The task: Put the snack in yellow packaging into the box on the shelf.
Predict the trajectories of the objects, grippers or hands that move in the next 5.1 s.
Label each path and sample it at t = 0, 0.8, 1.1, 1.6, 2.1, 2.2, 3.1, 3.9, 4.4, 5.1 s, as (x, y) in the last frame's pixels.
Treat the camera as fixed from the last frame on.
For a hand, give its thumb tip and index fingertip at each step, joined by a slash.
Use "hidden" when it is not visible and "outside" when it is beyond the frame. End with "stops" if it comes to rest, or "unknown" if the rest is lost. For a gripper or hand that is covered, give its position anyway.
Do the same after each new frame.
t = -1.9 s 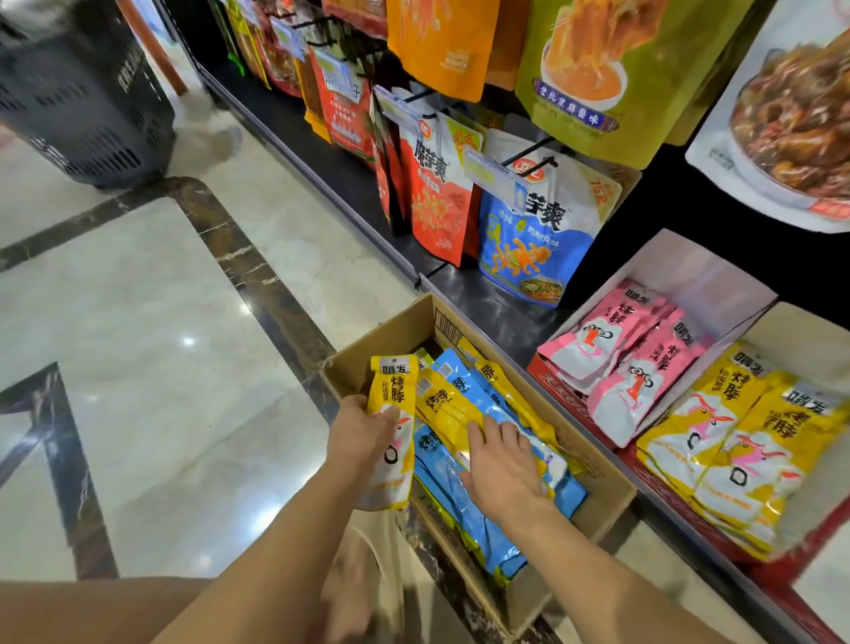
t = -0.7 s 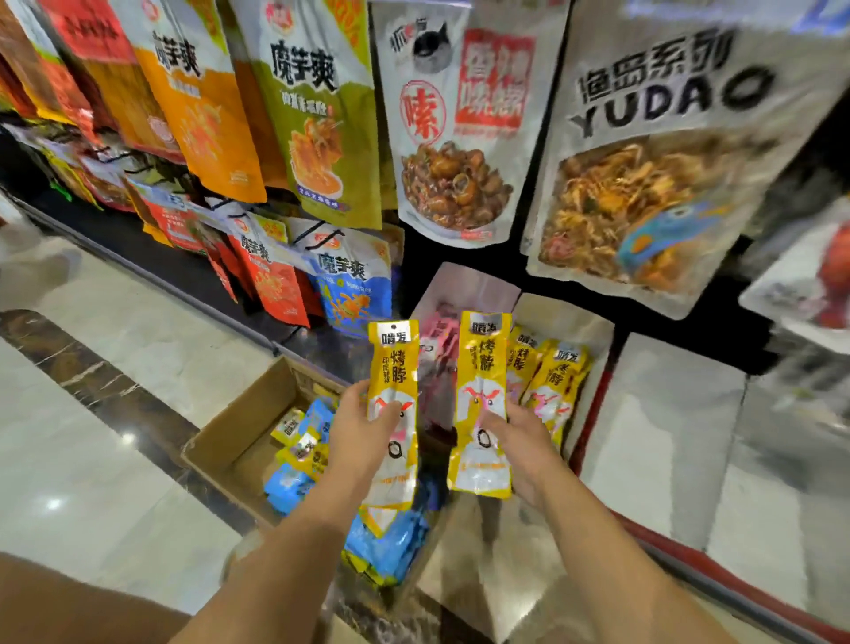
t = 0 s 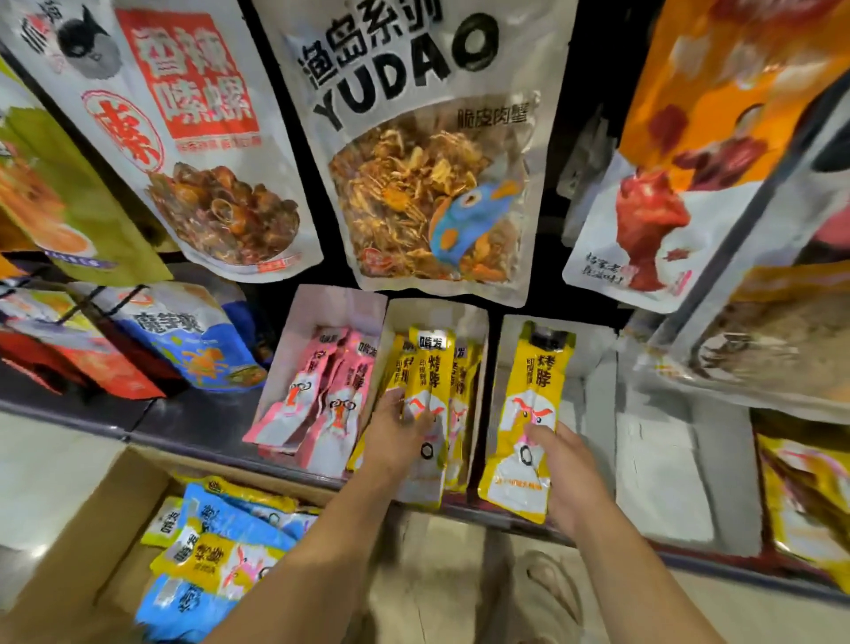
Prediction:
yellow snack packet: (425, 416) (452, 404) (452, 404) (452, 404) (452, 404) (452, 404) (452, 404) (452, 404) (452, 404) hidden
yellow snack packet: (529, 421) (497, 397) (448, 399) (396, 404) stops
yellow snack packet: (228, 564) (228, 564) (228, 564) (228, 564) (228, 564) (228, 564) (228, 564) (150, 589) (129, 566) (299, 486)
yellow snack packet: hidden hidden hidden hidden hidden hidden (200, 504) (205, 503) (201, 475) (407, 452)
left hand: (431, 418)/(409, 408) (411, 392)/(387, 373) (364, 402)/(369, 397) (361, 408)/(369, 405) (340, 413)/(333, 408) (317, 427)/(311, 421) (234, 538)/(174, 591) (157, 573)/(145, 573) (148, 541)/(140, 538) (319, 475)/(314, 461)
right hand: (524, 428)/(515, 418) (490, 379)/(486, 381) (438, 397)/(435, 391) (387, 400)/(401, 408) (378, 392)/(414, 381) (369, 394)/(403, 383) (235, 494)/(268, 447) (218, 518)/(227, 480) (203, 470)/(212, 482) (398, 410)/(402, 405)

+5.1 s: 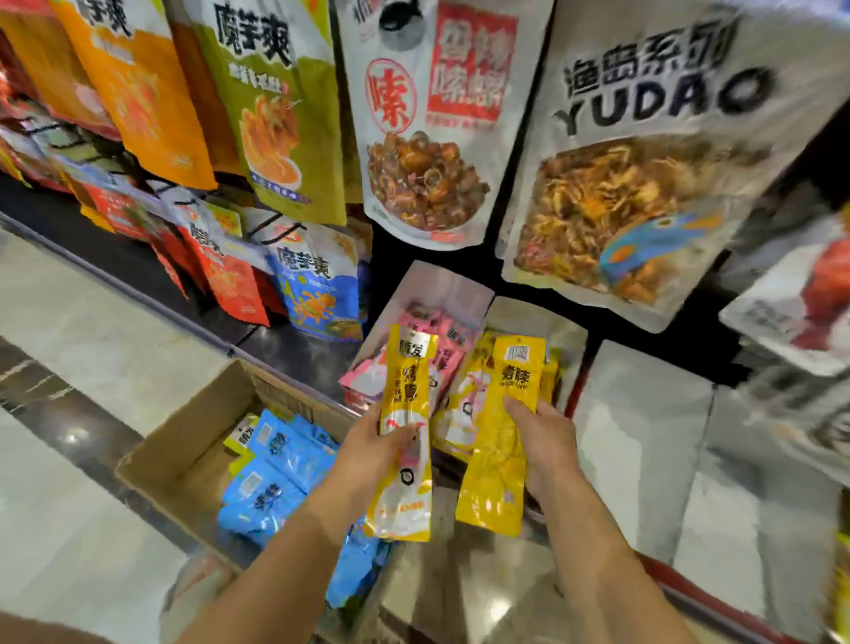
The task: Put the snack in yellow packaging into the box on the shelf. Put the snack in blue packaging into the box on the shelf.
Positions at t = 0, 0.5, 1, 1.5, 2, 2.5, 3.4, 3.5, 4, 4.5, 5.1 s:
yellow snack packet: (405, 433) (503, 404) (532, 403) (538, 410) stops
yellow snack packet: (503, 434) (586, 442) (591, 440) (568, 428) (485, 386) (474, 392) (479, 384) stops
blue snack packet: hidden hidden hidden hidden hidden hidden hidden hidden (304, 482) (311, 478) (333, 451)
left hand: (418, 430)/(415, 417) (504, 402)/(489, 397) (544, 407)/(527, 396) (477, 362)/(465, 356) (450, 375)/(457, 380) (448, 377)/(450, 374) (297, 443)/(280, 429) (276, 457)/(258, 439) (258, 491)/(237, 483) (276, 494)/(247, 489) (334, 498)/(267, 480)
right hand: (502, 395)/(503, 392) (595, 410)/(592, 404) (603, 411)/(600, 405) (578, 399)/(575, 389) (490, 365)/(496, 359) (480, 360)/(514, 358) (359, 412)/(386, 384) (334, 434)/(359, 404) (290, 483)/(307, 441) (300, 478)/(317, 437) (334, 469)/(352, 424)

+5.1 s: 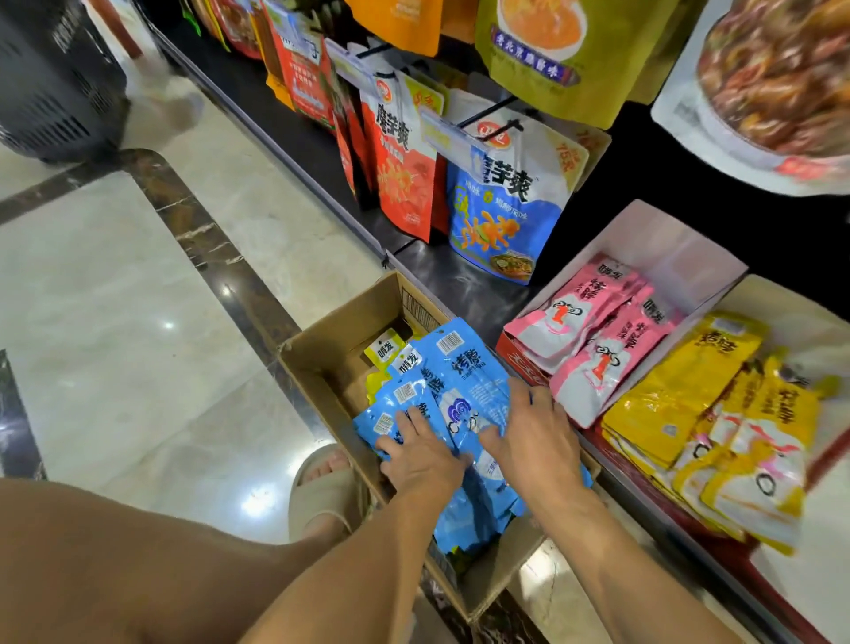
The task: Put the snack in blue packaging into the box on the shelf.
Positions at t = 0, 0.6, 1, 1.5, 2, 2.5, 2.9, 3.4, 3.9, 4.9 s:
blue snack packet: (422, 438) (417, 388) (536, 434) (775, 597) outside outside outside outside stops
blue snack packet: (489, 405) (543, 424) (697, 522) outside outside outside outside outside outside (845, 513)
left hand: (470, 448)/(406, 405) (427, 395)/(416, 372) (553, 416)/(552, 398) (829, 600)/(797, 566) outside outside outside/(844, 562) outside (825, 450)/(832, 419) (849, 505)/outside
right hand: (488, 425)/(514, 382) (539, 439)/(565, 412) (682, 519)/(654, 499) outside outside outside outside outside outside (836, 536)/outside

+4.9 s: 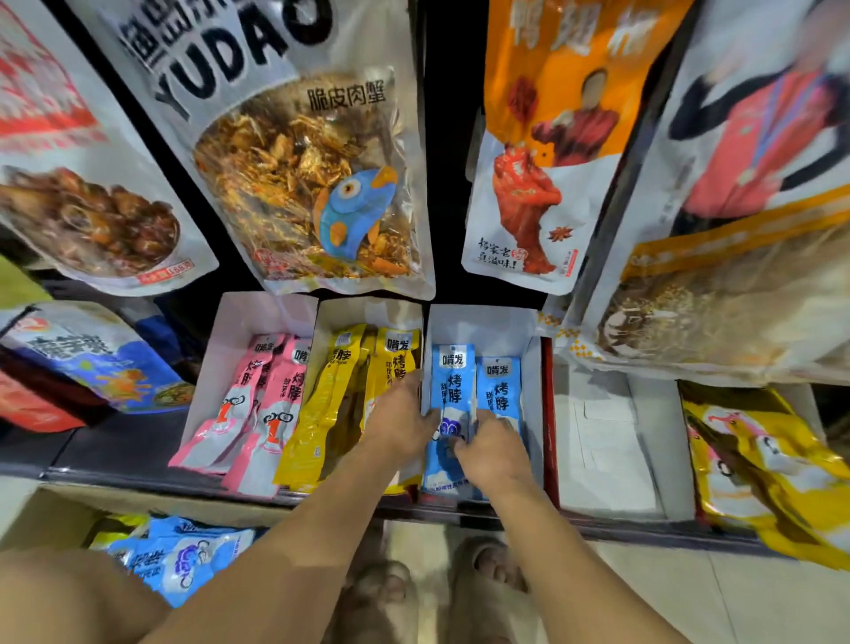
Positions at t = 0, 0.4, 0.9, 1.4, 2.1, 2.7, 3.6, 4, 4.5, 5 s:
blue snack packet: hidden hidden hidden hidden (164, 599) (186, 582) (230, 505) (233, 503) (274, 513) (397, 524)
blue snack packet: hidden hidden hidden hidden hidden hidden (206, 589) (201, 591) (101, 602) (231, 564)
left hand: (439, 413)/(434, 379) (381, 488)/(364, 438) (205, 589)/(196, 524) (41, 641)/(23, 609) (80, 640)/(65, 632) (110, 640)/(90, 632) (245, 550)/(156, 606) (220, 572)/(159, 614) (118, 604)/(127, 587) (244, 556)/(256, 535)
right hand: (452, 435)/(469, 427) (441, 462)/(463, 418) (286, 527)/(303, 455) (153, 596)/(174, 525) (148, 596)/(172, 534) (199, 582)/(203, 552) (229, 518)/(247, 485) (227, 518)/(247, 489) (258, 528)/(281, 496) (373, 536)/(393, 506)

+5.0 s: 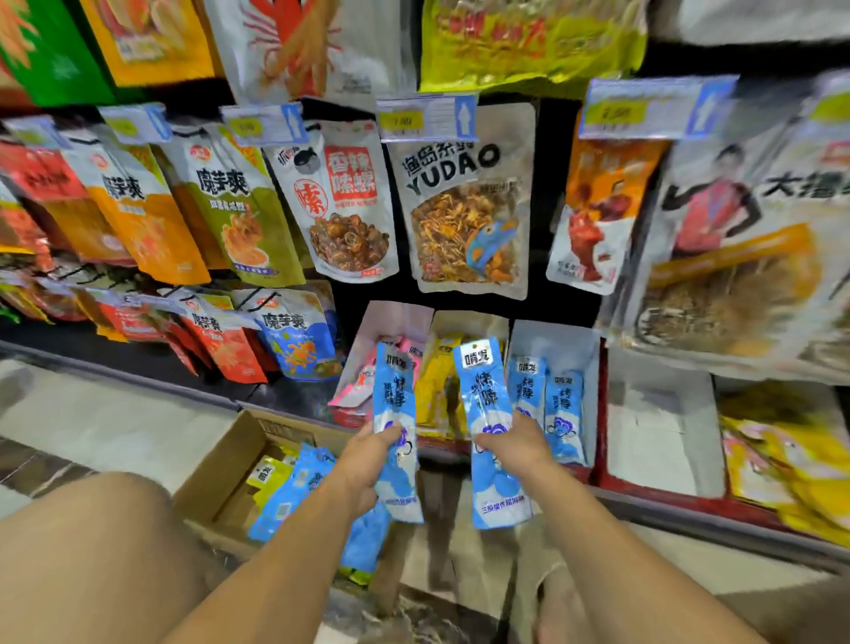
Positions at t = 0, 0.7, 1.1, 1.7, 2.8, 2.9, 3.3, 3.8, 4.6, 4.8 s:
blue snack packet: (491, 433) (611, 438) (622, 434) (625, 436) (524, 407) (523, 410) (524, 402) (516, 411) stops
blue snack packet: (396, 432) (530, 410) (559, 412) (568, 417) stops
left hand: (402, 430)/(408, 423) (532, 406)/(533, 405) (553, 404)/(551, 405) (565, 422)/(560, 419) (502, 393)/(500, 382) (502, 395)/(500, 384) (503, 403)/(498, 382) (485, 427)/(472, 404) (304, 473)/(288, 464) (283, 484)/(266, 472)
right hand: (475, 438)/(487, 427) (591, 437)/(603, 436) (604, 426)/(613, 426) (604, 426)/(618, 429) (522, 408)/(529, 406) (523, 409)/(537, 407) (526, 412)/(544, 399) (521, 427)/(536, 399) (352, 463)/(360, 426) (325, 486)/(335, 454)

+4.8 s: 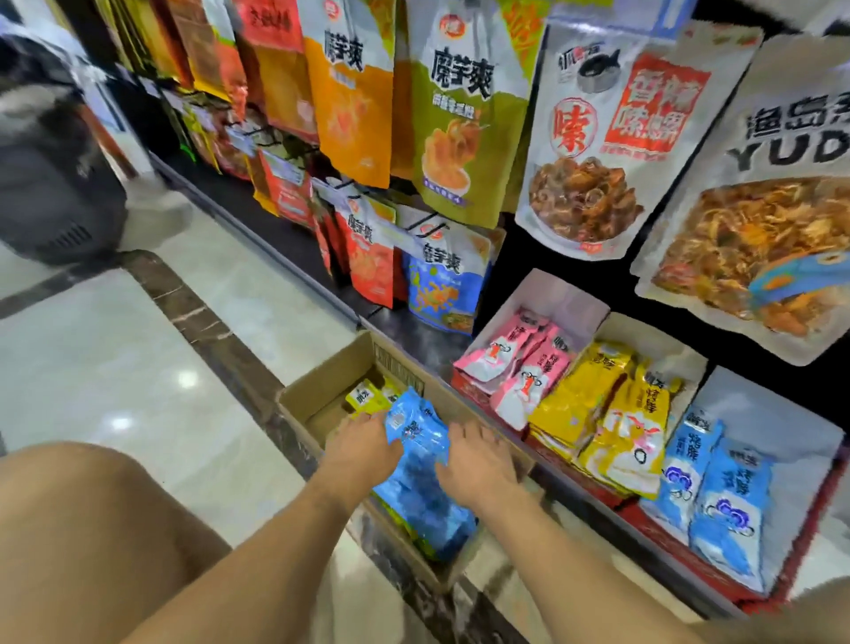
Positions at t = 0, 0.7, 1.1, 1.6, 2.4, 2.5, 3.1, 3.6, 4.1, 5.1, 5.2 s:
blue snack packet: hidden (425, 459) (422, 459) (438, 433) (520, 428) (517, 429) (513, 426) (515, 424) (581, 452) (816, 601) (830, 607)
blue snack packet: hidden hidden hidden (412, 480) (412, 480) (412, 480) (404, 484) (410, 452) (463, 413) (680, 500) (685, 505)
left hand: (400, 438)/(383, 414) (373, 433)/(360, 417) (371, 431)/(359, 414) (394, 419)/(375, 429) (458, 452)/(392, 438) (461, 452)/(394, 436) (435, 454)/(400, 440) (405, 431)/(398, 424) (475, 413)/(485, 399) (722, 490)/(729, 485) (727, 493)/(732, 489)
right hand: (439, 460)/(455, 427) (405, 502)/(413, 460) (417, 496)/(413, 483) (432, 422)/(442, 432) (516, 398)/(516, 416) (512, 399)/(513, 417) (509, 395)/(512, 411) (511, 387)/(508, 396) (586, 409)/(579, 409) (839, 566)/(820, 555) outside/(834, 561)

